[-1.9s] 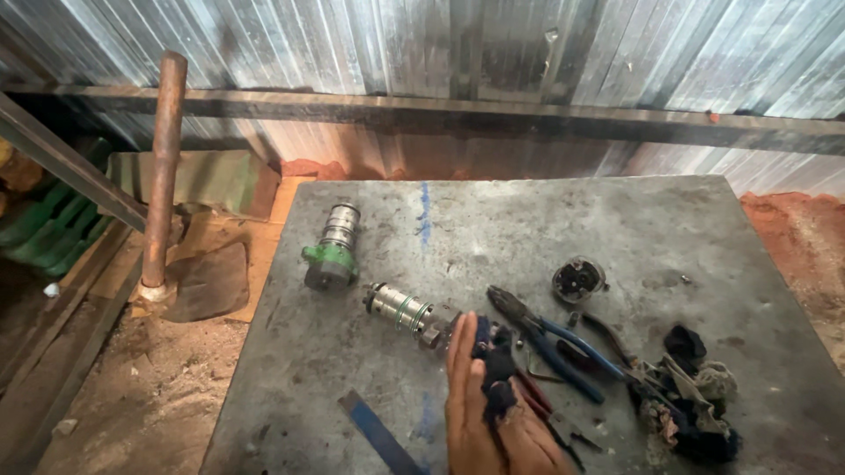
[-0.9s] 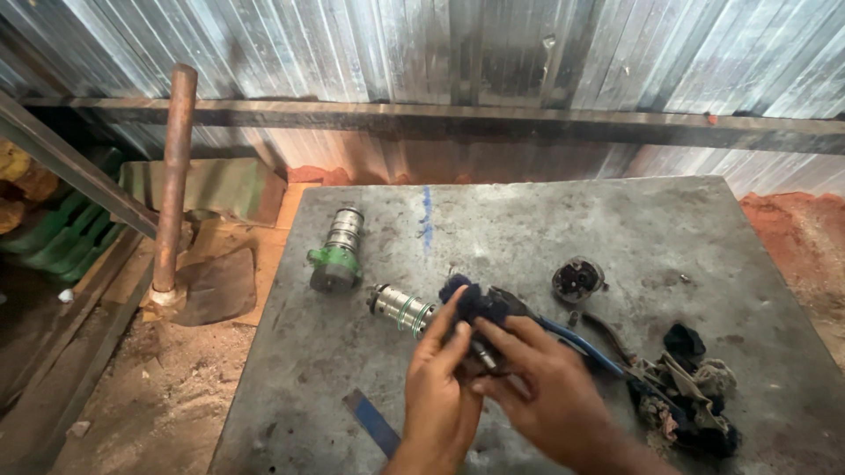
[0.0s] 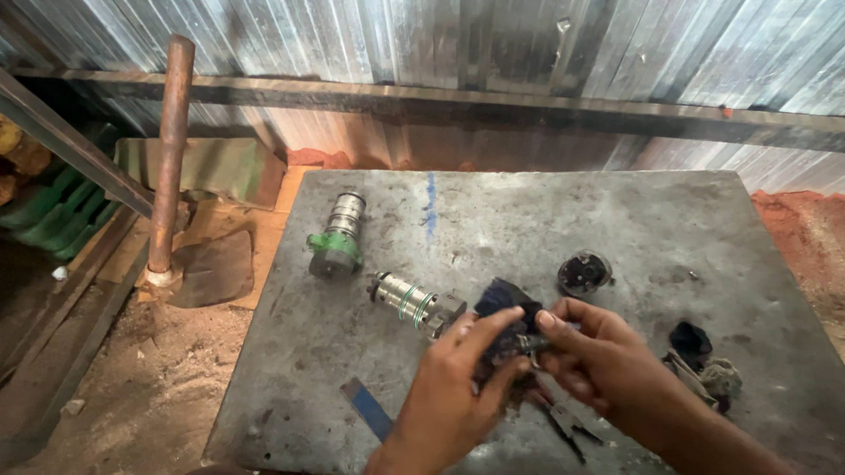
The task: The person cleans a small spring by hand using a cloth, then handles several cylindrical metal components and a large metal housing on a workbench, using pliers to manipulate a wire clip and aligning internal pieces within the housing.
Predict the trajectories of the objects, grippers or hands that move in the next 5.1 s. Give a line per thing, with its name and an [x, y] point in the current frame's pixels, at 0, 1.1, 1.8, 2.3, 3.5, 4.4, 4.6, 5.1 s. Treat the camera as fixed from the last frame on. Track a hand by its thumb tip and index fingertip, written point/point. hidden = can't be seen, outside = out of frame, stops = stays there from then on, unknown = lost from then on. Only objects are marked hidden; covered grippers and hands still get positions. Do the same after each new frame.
dark blue cleaning cloth: [504, 323] [445, 331] [470, 346] [434, 334] [474, 367] [470, 381] [476, 384] [472, 377]
small metal spool with green O-rings: [528, 343] [508, 327] [505, 360] [513, 340] [521, 322] [520, 334] [527, 338] [530, 341]
left hand: [525, 359]/[517, 311] [397, 306]/[425, 300] [491, 334]/[484, 350] [404, 304]/[418, 315] [517, 358]/[502, 314] [494, 346]/[493, 320] [486, 343]/[494, 327] [501, 361]/[496, 326]
right hand: [542, 319]/[542, 335] [542, 347]/[535, 326] [518, 370]/[532, 373] [539, 356]/[547, 344] [559, 331]/[552, 323] [565, 331]/[555, 336] [570, 321]/[559, 341] [574, 314]/[566, 339]

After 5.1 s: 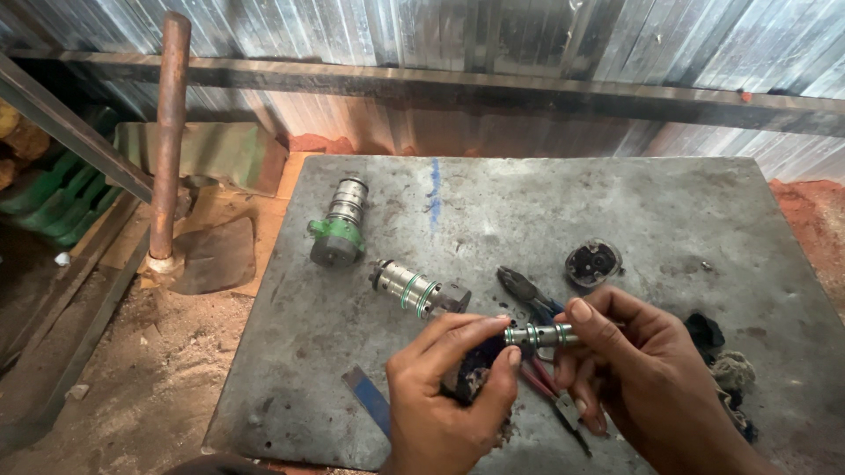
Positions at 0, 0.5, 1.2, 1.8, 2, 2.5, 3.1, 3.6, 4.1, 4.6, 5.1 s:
dark blue cleaning cloth: [478, 373] [476, 375] [479, 374] [487, 382] [489, 382] [493, 384] [549, 319] [540, 341] [575, 308] [527, 345] [569, 329]
small metal spool with green O-rings: [539, 335] [537, 338] [534, 340] [521, 327] [523, 330] [520, 326] [491, 323] [508, 335] [555, 352] [515, 344] [554, 363]
left hand: [508, 357]/[503, 320] [504, 353]/[504, 320] [516, 357]/[503, 321] [502, 341]/[499, 317] [502, 340]/[498, 319] [495, 332]/[495, 316] [472, 319]/[484, 316] [494, 330]/[502, 338] [535, 357]/[531, 352] [500, 348]/[504, 352] [535, 379]/[525, 363]
right hand: [585, 308]/[575, 334] [583, 309]/[572, 333] [579, 313]/[568, 339] [558, 331]/[543, 327] [545, 355]/[545, 322] [560, 318]/[538, 327] [541, 345]/[535, 297] [545, 361]/[522, 336] [583, 309]/[575, 301] [543, 364]/[540, 357] [574, 314]/[566, 292]

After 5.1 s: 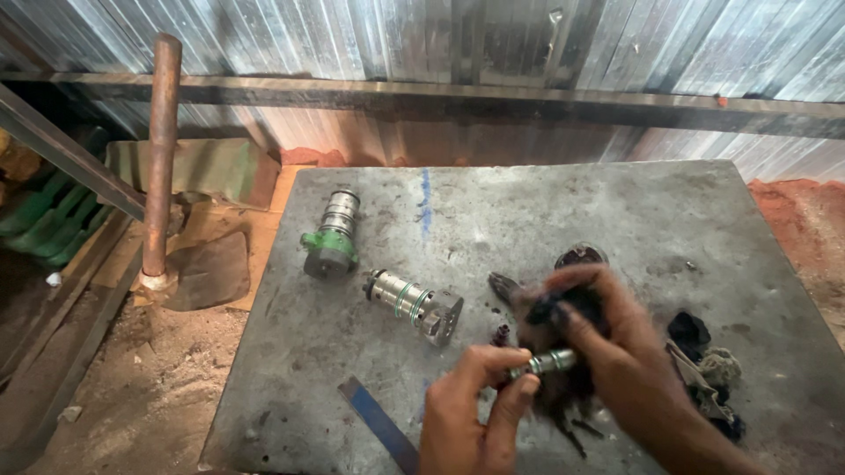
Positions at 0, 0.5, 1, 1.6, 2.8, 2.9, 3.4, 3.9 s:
dark blue cleaning cloth: [560, 330] [539, 378] [595, 308] [558, 353] [567, 406] [572, 413] [581, 414] [528, 372]
small metal spool with green O-rings: [544, 363] [505, 360] [518, 337] [535, 351] [521, 345] [529, 330] [491, 331] [506, 365]
left hand: [526, 379]/[517, 364] [511, 355]/[508, 355] [500, 350]/[496, 340] [521, 375]/[509, 356] [526, 364]/[514, 331] [521, 359]/[504, 319] [463, 330]/[488, 327] [488, 344]/[500, 370]
right hand: [564, 315]/[556, 294] [530, 363]/[526, 352] [625, 273]/[585, 264] [550, 306]/[531, 313] [518, 367]/[511, 340] [524, 360]/[515, 335] [571, 392]/[582, 384] [524, 359]/[526, 349]

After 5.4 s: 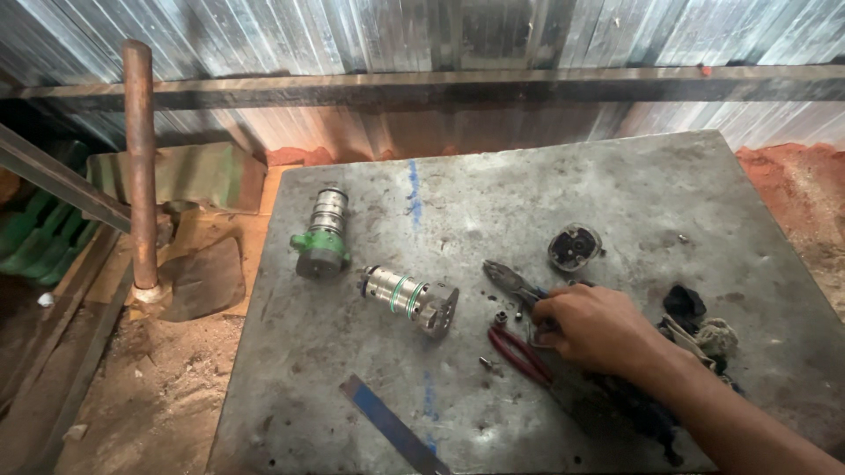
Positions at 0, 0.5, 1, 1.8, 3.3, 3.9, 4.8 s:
large cylindrical metal housing with two bores: [409, 298] [409, 298] [409, 298] [412, 300] [496, 370] [472, 342] [474, 371]
small metal valve pin: [490, 365] [490, 365] hidden hidden hidden [553, 312] [519, 345]
left hand: [281, 354]/[218, 324] [274, 354]/[172, 312] [419, 385]/[393, 262] [432, 339]/[458, 287] [522, 405]/[507, 325] [517, 369]/[471, 298] [520, 378]/[462, 331]
right hand: [547, 341]/[535, 317] [534, 358]/[536, 319] [507, 389]/[490, 372] [488, 405]/[479, 390] [593, 309]/[582, 287] [569, 331]/[565, 309] [548, 355]/[530, 341]

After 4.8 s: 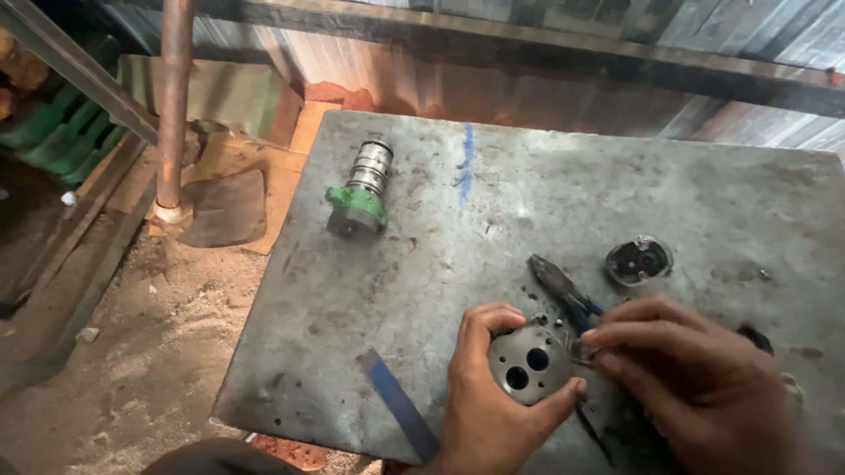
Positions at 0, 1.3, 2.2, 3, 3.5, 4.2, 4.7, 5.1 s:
large cylindrical metal housing with two bores: [528, 368] [529, 367] [536, 368] [555, 370] [556, 364] [560, 378] stops
left hand: [578, 386]/[521, 322] [555, 365]/[531, 331] [595, 382]/[540, 324] [601, 388]/[559, 323] [589, 370]/[551, 307] [597, 392]/[559, 301] stops
right hand: [614, 367]/[597, 350] [565, 416]/[557, 383] [645, 404]/[688, 371] [627, 386]/[665, 360] [552, 408]/[565, 395] [546, 424]/[560, 407] [536, 433]/[560, 403] [535, 434]/[560, 401]

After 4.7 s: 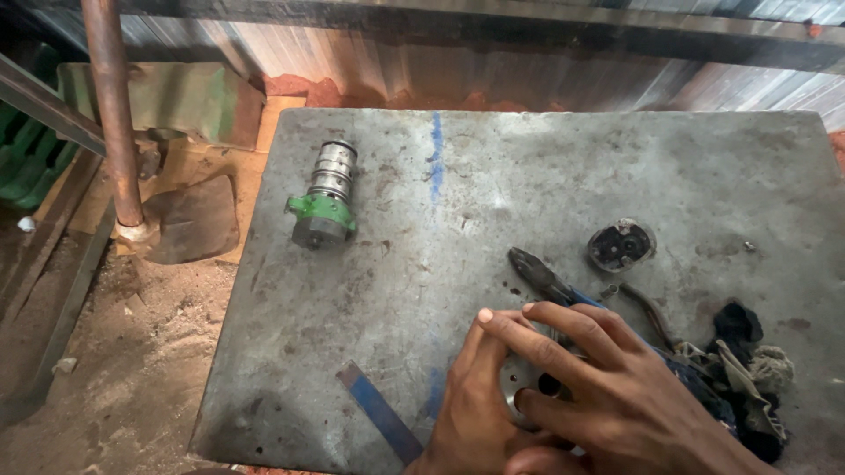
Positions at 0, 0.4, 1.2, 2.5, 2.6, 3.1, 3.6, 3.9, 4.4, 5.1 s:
large cylindrical metal housing with two bores: [531, 392] [530, 391] [531, 386] [518, 381] [516, 383] [514, 383] [514, 384] [515, 383] [507, 384] [508, 383]
short metal sleeve plug: [524, 317] [524, 317] [524, 317] [524, 317] [527, 319] [564, 276] [597, 271] [589, 282] [527, 369] [520, 385]
left hand: [569, 400]/[526, 313] [569, 404]/[527, 316] [582, 412]/[535, 335] [564, 403]/[511, 332] [566, 404]/[515, 336] [561, 407]/[510, 334] [563, 407]/[511, 335] [560, 408]/[512, 336] [559, 403]/[509, 334] [548, 389]/[507, 332]
right hand: [509, 461]/[535, 420] [508, 461]/[536, 417] [558, 447]/[580, 405] [546, 344]/[536, 304] [547, 348]/[529, 311] [579, 290]/[574, 281] [625, 272]/[600, 268] [607, 281]/[585, 268] [540, 397]/[525, 366] [514, 426]/[515, 391]

